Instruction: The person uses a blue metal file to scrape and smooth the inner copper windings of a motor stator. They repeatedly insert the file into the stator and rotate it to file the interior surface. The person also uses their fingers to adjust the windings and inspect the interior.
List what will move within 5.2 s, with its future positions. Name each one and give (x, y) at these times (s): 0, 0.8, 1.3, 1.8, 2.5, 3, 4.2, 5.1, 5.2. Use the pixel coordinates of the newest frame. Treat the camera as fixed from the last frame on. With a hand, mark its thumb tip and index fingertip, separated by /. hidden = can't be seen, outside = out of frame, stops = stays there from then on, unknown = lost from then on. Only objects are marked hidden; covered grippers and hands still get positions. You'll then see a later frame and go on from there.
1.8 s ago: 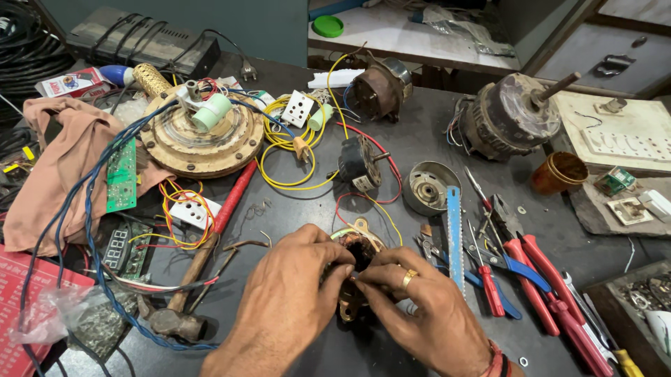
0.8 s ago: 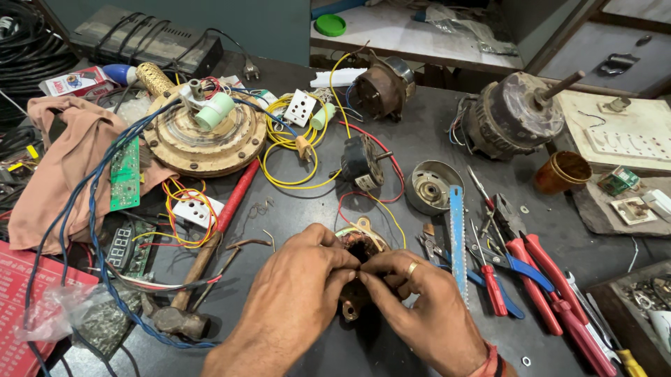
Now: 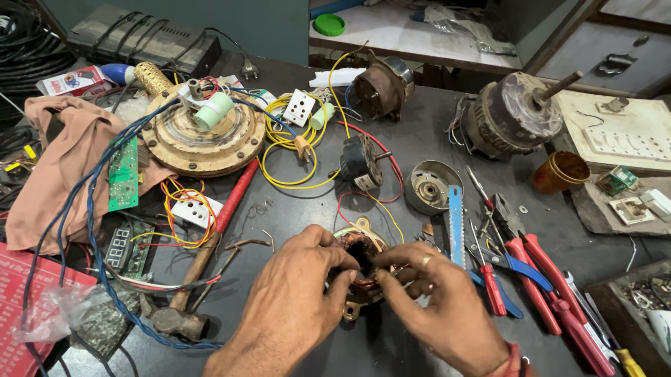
right hand: (381, 280)/(375, 263) (373, 286)/(367, 267) (366, 277)/(368, 281) (378, 277)/(374, 273) (373, 286)/(362, 263) (367, 282)/(369, 271) (366, 273)/(363, 276) (361, 277)/(362, 272) (370, 271)/(362, 274)

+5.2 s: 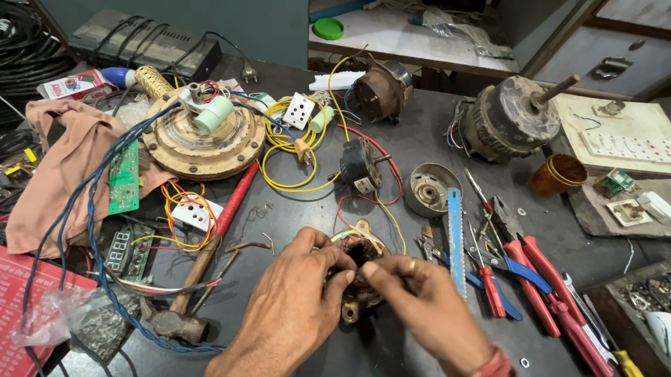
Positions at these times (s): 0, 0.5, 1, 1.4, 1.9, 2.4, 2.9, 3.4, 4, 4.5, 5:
short thin cream wire sleeve: (269, 240) (269, 240) (269, 240) (269, 240) (269, 240) (269, 240) (269, 240) (268, 245) hidden hidden (318, 256)
left hand: (346, 278)/(348, 264) (348, 279)/(348, 263) (348, 277)/(349, 264) (349, 278)/(349, 264) (349, 278)/(350, 262) (348, 278)/(349, 262) (351, 276)/(350, 262) (293, 249)/(287, 233) (285, 245)/(258, 243) (319, 239)/(311, 232) (347, 256)/(345, 244)
right hand: (370, 273)/(362, 276) (361, 280)/(361, 282) (375, 290)/(368, 261) (365, 284)/(367, 278) (382, 283)/(380, 265) (368, 286)/(363, 266) (367, 287)/(365, 269) (395, 275)/(389, 248) (402, 262)/(402, 242) (398, 261)/(389, 250) (392, 277)/(382, 265)

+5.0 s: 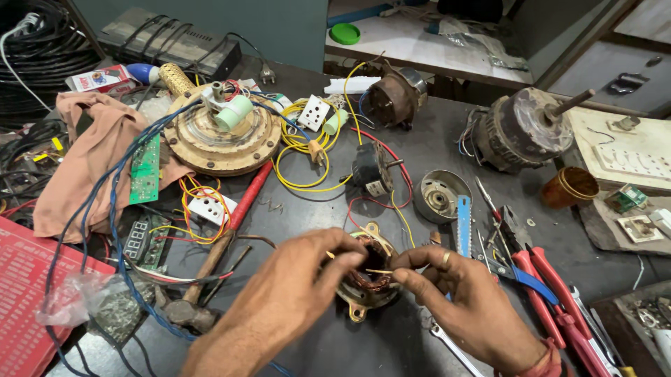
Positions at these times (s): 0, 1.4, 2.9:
short thin cream wire sleeve: (330, 254) (378, 249) (395, 241)
left hand: (359, 257)/(356, 245) (369, 264)/(375, 253) (395, 258)/(399, 227)
right hand: (401, 280)/(391, 268) (475, 279)/(483, 280) (524, 283)/(551, 252)

